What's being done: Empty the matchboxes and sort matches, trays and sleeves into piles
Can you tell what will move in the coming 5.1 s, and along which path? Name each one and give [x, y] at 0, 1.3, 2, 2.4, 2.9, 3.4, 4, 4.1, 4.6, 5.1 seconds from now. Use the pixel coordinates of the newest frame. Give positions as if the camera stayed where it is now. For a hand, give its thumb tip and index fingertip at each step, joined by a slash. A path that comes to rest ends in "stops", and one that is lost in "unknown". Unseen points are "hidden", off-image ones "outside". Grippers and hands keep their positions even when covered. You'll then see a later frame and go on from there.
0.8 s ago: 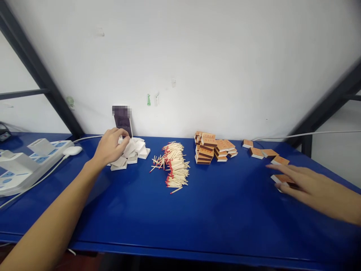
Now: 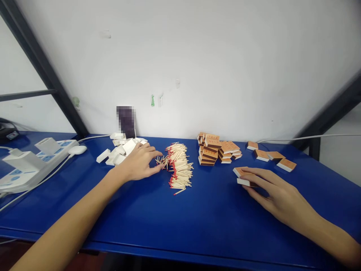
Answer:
orange matchbox sleeve: [248, 181] [192, 165] [186, 155] [185, 177] [185, 183] [179, 189] [165, 183] [164, 178] [164, 168] [165, 168]
white matchbox tray: hidden [183, 172] [201, 160] [199, 177] [199, 187] [192, 190] [187, 192] [186, 192] [194, 232] [183, 200]
left hand: [164, 164]/[162, 158] [185, 176]/[192, 158] [180, 163]/[182, 143] [183, 181]/[186, 175] [182, 191]/[188, 181] [174, 197]/[181, 186] [159, 191]/[155, 185] [158, 187]/[154, 182] [162, 176]/[154, 174] [163, 176]/[156, 173]
right hand: [246, 186]/[237, 177] [197, 158]/[195, 164] [188, 162]/[185, 142] [196, 181]/[193, 175] [198, 194]/[195, 183] [195, 200]/[193, 189] [195, 200]/[193, 192] [196, 200]/[193, 191] [206, 239]/[194, 230] [192, 208]/[184, 201]

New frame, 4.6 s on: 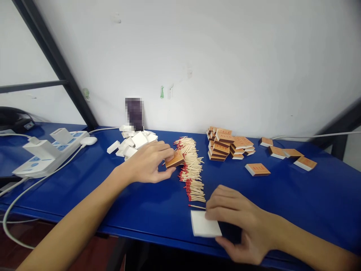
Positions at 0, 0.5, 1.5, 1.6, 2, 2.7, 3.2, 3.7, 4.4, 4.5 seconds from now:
orange matchbox sleeve: [174, 160] [175, 160] [176, 161] [179, 162] [210, 169] [250, 133] [251, 136] [252, 139] stops
white matchbox tray: [205, 224] [193, 192] [196, 200] [196, 200] [191, 177] [141, 129] [138, 133] hidden hidden hidden
orange matchbox sleeve: [258, 169] [258, 169] [258, 169] [258, 169] [258, 169] [258, 169] [258, 169] [258, 169] [258, 175] [250, 181]
left hand: [173, 168]/[165, 166] [174, 168]/[166, 165] [174, 169]/[171, 164] [177, 171]/[176, 163] [203, 180]/[207, 168] [152, 133]/[149, 125] [145, 132]/[144, 130] [162, 142]/[164, 138] [180, 181]/[179, 177] [180, 181]/[176, 178]
right hand: [218, 232]/[206, 222] [203, 200]/[195, 194] [207, 207]/[197, 200] [208, 205]/[197, 198] [203, 183]/[210, 154] [245, 136]/[251, 133] [247, 136]/[254, 137] [267, 136]/[267, 136] [252, 182]/[244, 174] [246, 186]/[236, 178]

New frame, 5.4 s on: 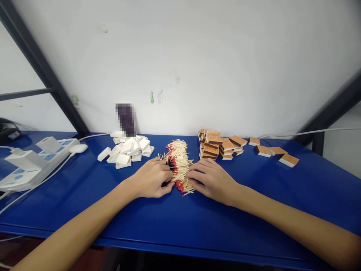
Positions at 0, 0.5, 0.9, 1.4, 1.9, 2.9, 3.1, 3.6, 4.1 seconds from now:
left hand: [173, 182]/[165, 184] [173, 180]/[168, 181] [174, 179]/[174, 179] [176, 179]/[179, 179] [177, 179]/[183, 178] [187, 199]/[173, 187] [185, 194]/[174, 186] [184, 190]/[178, 181] [184, 190]/[177, 177]
right hand: [190, 179]/[188, 180] [190, 181]/[190, 182] [192, 193]/[190, 186] [191, 191]/[189, 189] [189, 190]/[191, 189] [197, 178]/[199, 177] [196, 177]/[198, 180] [193, 176]/[196, 180] [191, 174]/[192, 176]

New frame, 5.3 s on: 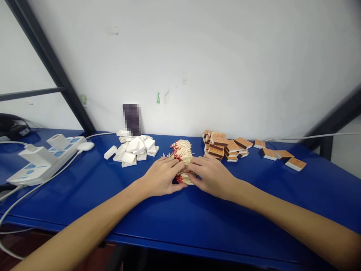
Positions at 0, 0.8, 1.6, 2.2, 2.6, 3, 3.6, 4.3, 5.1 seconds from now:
orange matchbox sleeve: hidden [219, 178] [199, 174] [197, 181] [211, 182] [229, 170] [256, 147] [237, 142] [238, 141]
white matchbox tray: hidden [208, 178] [187, 173] [183, 181] [187, 183] [189, 182] [185, 166] [139, 139] hidden
pile of red-tipped matches: [183, 160] [186, 157] [186, 157] [186, 157] [186, 157] [186, 157] [186, 157] [186, 157] [188, 166]
left hand: [186, 184]/[182, 172] [187, 189]/[184, 175] [187, 175]/[192, 164] [184, 186]/[192, 174] [183, 189]/[188, 180] [184, 187]/[189, 177] [180, 173]/[184, 164] [144, 140]/[142, 134] [157, 145]/[157, 148]
right hand: [189, 173]/[190, 176] [218, 185]/[211, 171] [196, 176]/[189, 174] [199, 187]/[189, 175] [215, 186]/[204, 175] [230, 177]/[222, 165] [254, 153]/[253, 142] [239, 148]/[237, 148] [191, 193]/[190, 190]

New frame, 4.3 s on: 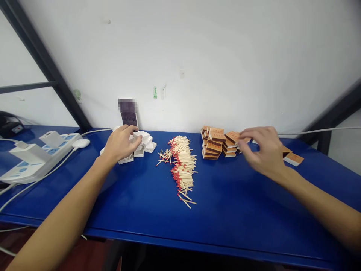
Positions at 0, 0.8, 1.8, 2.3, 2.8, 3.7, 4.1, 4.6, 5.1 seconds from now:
orange matchbox sleeve: [294, 159] [294, 159] [293, 151] [201, 182] [192, 165] [191, 161] [192, 161] [176, 161] [180, 155]
white matchbox tray: hidden hidden hidden [192, 185] [182, 168] [181, 157] [182, 155] [187, 161] [181, 158]
left hand: [140, 136]/[138, 131] [152, 142]/[153, 145] [185, 189]/[200, 172] [188, 187]/[199, 168] [180, 172]/[189, 161] [178, 158]/[185, 157] [184, 167]/[187, 157] [177, 168]/[172, 166] [183, 162]/[180, 154]
right hand: [236, 144]/[235, 144] [188, 190]/[187, 187] [280, 149]/[280, 149] [196, 187]/[191, 180] [191, 167]/[188, 165] [197, 159]/[196, 162] [198, 155]/[194, 163] [184, 174]/[192, 162] [189, 157]/[189, 161]

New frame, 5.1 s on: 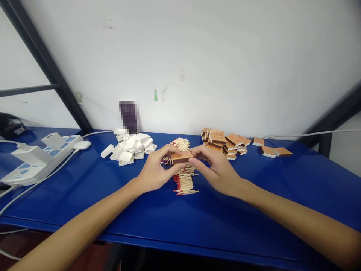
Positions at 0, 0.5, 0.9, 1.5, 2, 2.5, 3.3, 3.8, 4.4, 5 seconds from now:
orange matchbox sleeve: [181, 157] [185, 154] [190, 164] [199, 167] [217, 162] [263, 127] [256, 144] [253, 147] stops
white matchbox tray: [182, 160] [176, 157] [178, 165] [182, 168] [183, 167] [182, 159] [132, 131] [133, 134] hidden hidden
orange matchbox: [269, 151] [269, 151] [269, 151] [269, 151] [269, 151] hidden hidden [269, 148] [232, 142] [195, 163]
left hand: [184, 164]/[181, 155] [181, 162]/[188, 152] [181, 170]/[189, 161] [178, 174]/[186, 166] [179, 174]/[186, 165] [176, 163]/[182, 155] [134, 133]/[133, 126] [135, 135]/[134, 130] [166, 154]/[175, 146] [187, 172]/[198, 158]
right hand: [190, 159]/[190, 163] [194, 156]/[194, 155] [197, 166]/[191, 166] [205, 174]/[200, 160] [223, 171]/[219, 158] [264, 133]/[260, 129] [252, 142]/[256, 142] [258, 148]/[267, 146] [237, 148]/[230, 132] [199, 156]/[200, 159]

